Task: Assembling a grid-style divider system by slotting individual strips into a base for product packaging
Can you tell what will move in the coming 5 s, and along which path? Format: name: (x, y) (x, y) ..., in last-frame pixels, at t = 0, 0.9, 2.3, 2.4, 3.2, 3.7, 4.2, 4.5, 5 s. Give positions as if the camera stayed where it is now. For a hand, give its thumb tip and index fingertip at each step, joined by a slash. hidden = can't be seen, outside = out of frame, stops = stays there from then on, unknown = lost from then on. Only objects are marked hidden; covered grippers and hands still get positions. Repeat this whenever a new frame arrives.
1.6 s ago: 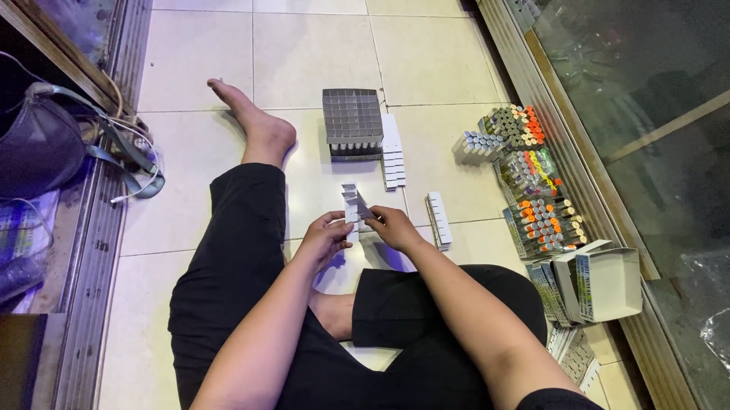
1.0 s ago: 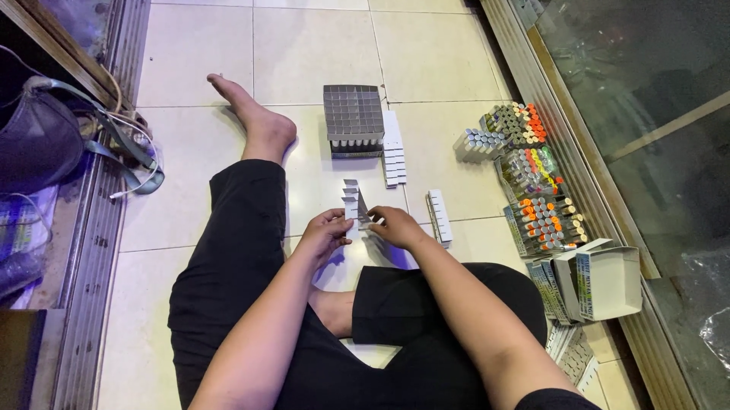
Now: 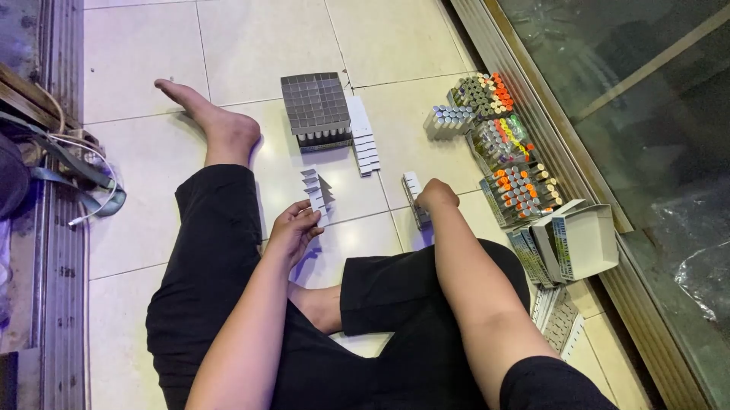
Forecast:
slotted cardboard strip: hidden (416, 171) (336, 199) (337, 204) hidden hidden hidden hidden hidden
slotted cardboard strip: hidden hidden hidden hidden hidden hidden (422, 173) (381, 171) (340, 209)
right hand: (418, 203)/(428, 198) (411, 187)/(423, 185) (340, 212)/(336, 208) (338, 214)/(334, 210) (372, 201)/(371, 194) (414, 199)/(427, 195) (417, 185)/(429, 184) (376, 188)/(379, 178) (341, 214)/(337, 208)

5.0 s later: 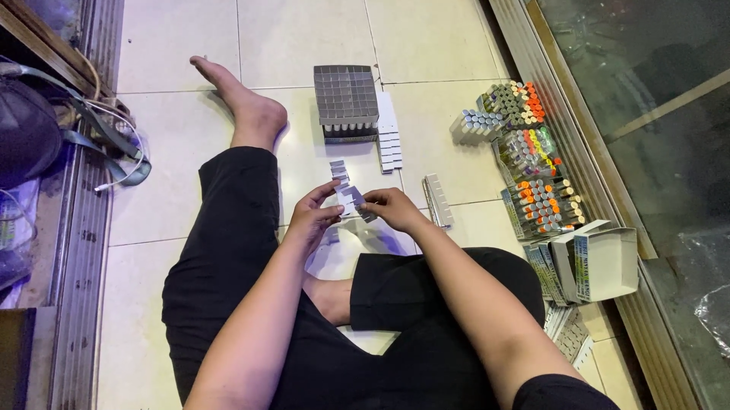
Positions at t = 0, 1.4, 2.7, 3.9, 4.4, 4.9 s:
slotted cardboard strip: hidden hidden (439, 174) (357, 205) (357, 205) (354, 214)
right hand: (361, 208)/(357, 202) (438, 207)/(449, 201) (448, 184)/(446, 181) (360, 215)/(357, 206) (362, 213)/(357, 206) (360, 216)/(353, 212)

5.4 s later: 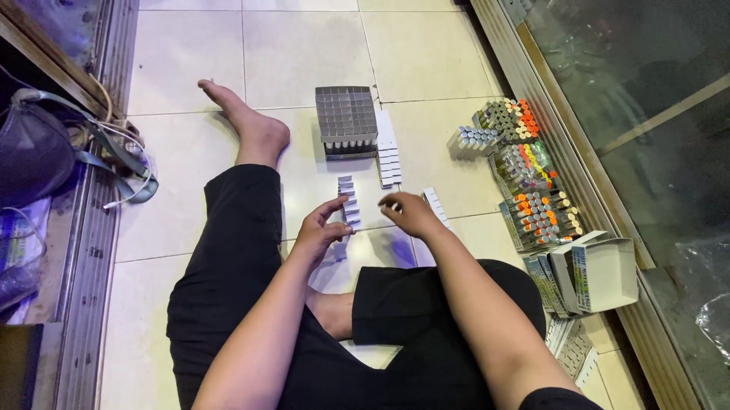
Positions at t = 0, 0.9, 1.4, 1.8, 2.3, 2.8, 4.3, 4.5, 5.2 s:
slotted cardboard divider assembly: (349, 203) (361, 209) (354, 229) (350, 233) (368, 238) (372, 240) (341, 209) (339, 219) (341, 221)
left hand: (353, 233)/(345, 198) (357, 237)/(344, 212) (364, 232)/(365, 223) (362, 232)/(363, 235) (379, 245)/(378, 248) (385, 250)/(384, 255) (349, 224)/(349, 225) (346, 227)/(339, 221) (345, 227)/(327, 212)
right hand: (383, 210)/(380, 203) (360, 219)/(360, 187) (360, 221)/(357, 192) (354, 222)/(357, 207) (398, 178)/(372, 197) (395, 178)/(375, 203) (348, 227)/(352, 228) (345, 230)/(352, 232) (357, 265)/(367, 262)

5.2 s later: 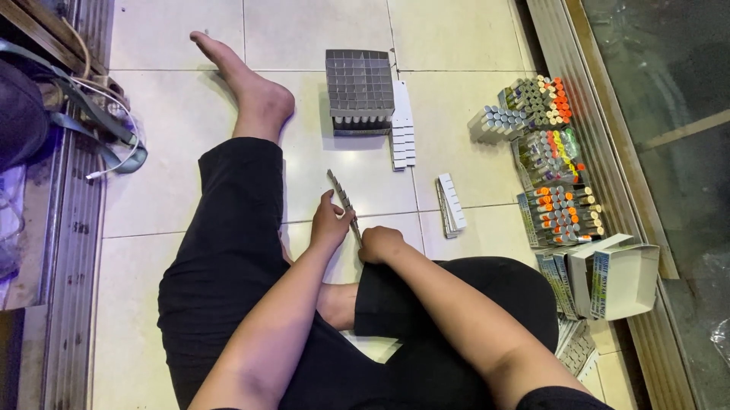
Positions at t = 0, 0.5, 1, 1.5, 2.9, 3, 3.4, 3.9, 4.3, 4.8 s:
left hand: (350, 212)/(331, 194) (349, 212)/(330, 194) (344, 211)/(330, 195) (341, 214)/(329, 195) (357, 231)/(343, 218) (356, 231)/(343, 218) (352, 230)/(342, 219) (345, 227)/(340, 220) (346, 228)/(337, 221) (347, 233)/(336, 224)
right hand: (360, 253)/(370, 249) (363, 251)/(373, 248) (369, 237)/(376, 234) (377, 235)/(382, 227) (360, 220)/(362, 218) stops

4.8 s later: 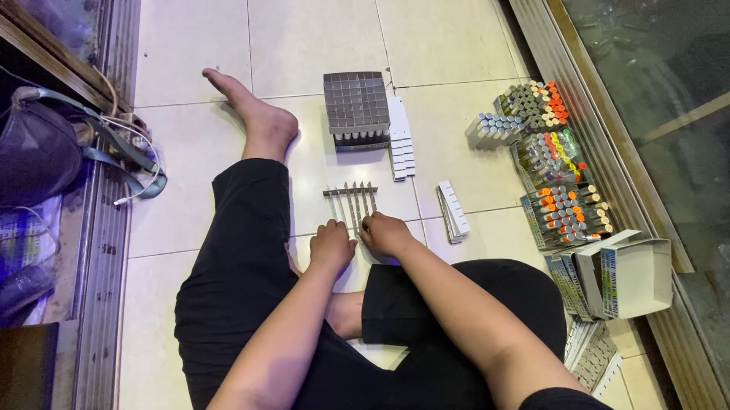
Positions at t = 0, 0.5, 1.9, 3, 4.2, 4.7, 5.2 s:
slotted cardboard strip: hidden hidden hidden (421, 180) (358, 205) (357, 190) (353, 184)
left hand: (353, 243)/(342, 235) (354, 244)/(345, 239) (346, 233)/(341, 230) (346, 221)/(343, 217) (338, 209)/(337, 204) (338, 215)/(322, 203) (342, 228)/(329, 221)
right hand: (362, 230)/(367, 229) (364, 229)/(368, 227) (451, 221)/(465, 218) (442, 189)/(442, 187) (382, 209)/(381, 199) (387, 189)/(384, 184) (382, 185)/(380, 180)

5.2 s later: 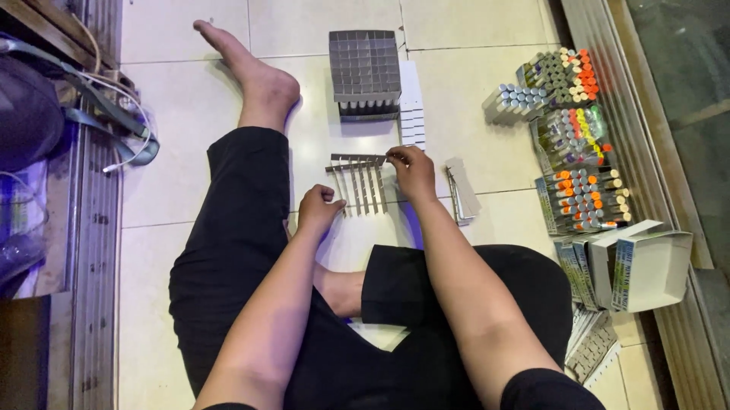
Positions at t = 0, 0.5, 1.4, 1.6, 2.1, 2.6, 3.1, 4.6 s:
left hand: (345, 204)/(332, 196) (345, 204)/(334, 197) (346, 208)/(335, 199) (346, 208)/(335, 199) (347, 209)/(335, 199) (346, 209)/(329, 195) (347, 208)/(330, 196) (361, 211)/(331, 194)

